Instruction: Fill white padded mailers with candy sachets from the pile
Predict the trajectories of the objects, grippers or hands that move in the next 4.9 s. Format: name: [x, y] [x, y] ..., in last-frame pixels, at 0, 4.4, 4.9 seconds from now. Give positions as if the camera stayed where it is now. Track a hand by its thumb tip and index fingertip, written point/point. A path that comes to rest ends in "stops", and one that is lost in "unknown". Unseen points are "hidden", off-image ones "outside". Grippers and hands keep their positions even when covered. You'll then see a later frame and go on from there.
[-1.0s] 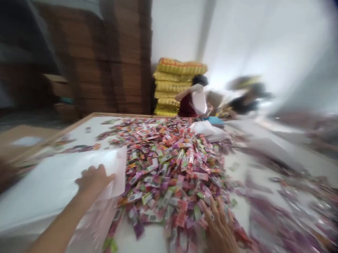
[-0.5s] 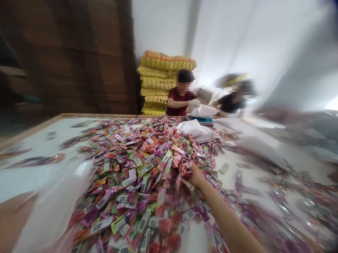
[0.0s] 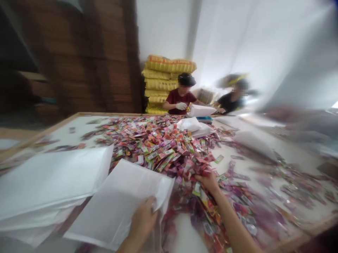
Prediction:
right hand: [196, 176]/[196, 172] [203, 160]/[214, 162] [178, 165]/[181, 161]

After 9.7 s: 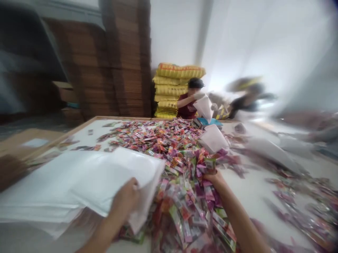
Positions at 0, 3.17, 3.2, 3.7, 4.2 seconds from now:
white padded mailer: [119, 183] [155, 191] [151, 194] [156, 227] [139, 223]
handful of candy sachets: [206, 169] [180, 171] [179, 173] [172, 190] [169, 208]
left hand: [133, 189]/[134, 187] [205, 185]/[209, 184] [206, 195]/[208, 193] [145, 176]/[148, 183] [141, 179]/[146, 178]
right hand: [201, 175]/[200, 171] [159, 167]/[159, 160] [158, 170]/[155, 164] [162, 198]/[147, 186] [144, 215]/[139, 202]

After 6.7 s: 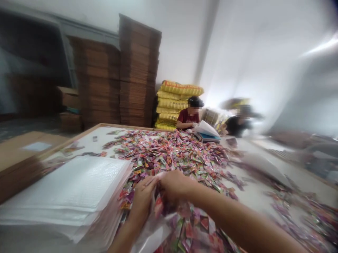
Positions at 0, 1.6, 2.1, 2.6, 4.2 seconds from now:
white padded mailer: [156, 225] [150, 204] [159, 200] [160, 212] [155, 214]
handful of candy sachets: [166, 200] [153, 174] [166, 170] hidden hidden
left hand: [160, 179]/[163, 176] [138, 166]/[138, 166] [158, 158]/[157, 160] [156, 178]/[156, 176] [148, 184]/[148, 178]
right hand: [170, 198]/[165, 189] [171, 167]/[174, 171] [169, 163]/[169, 162] unknown

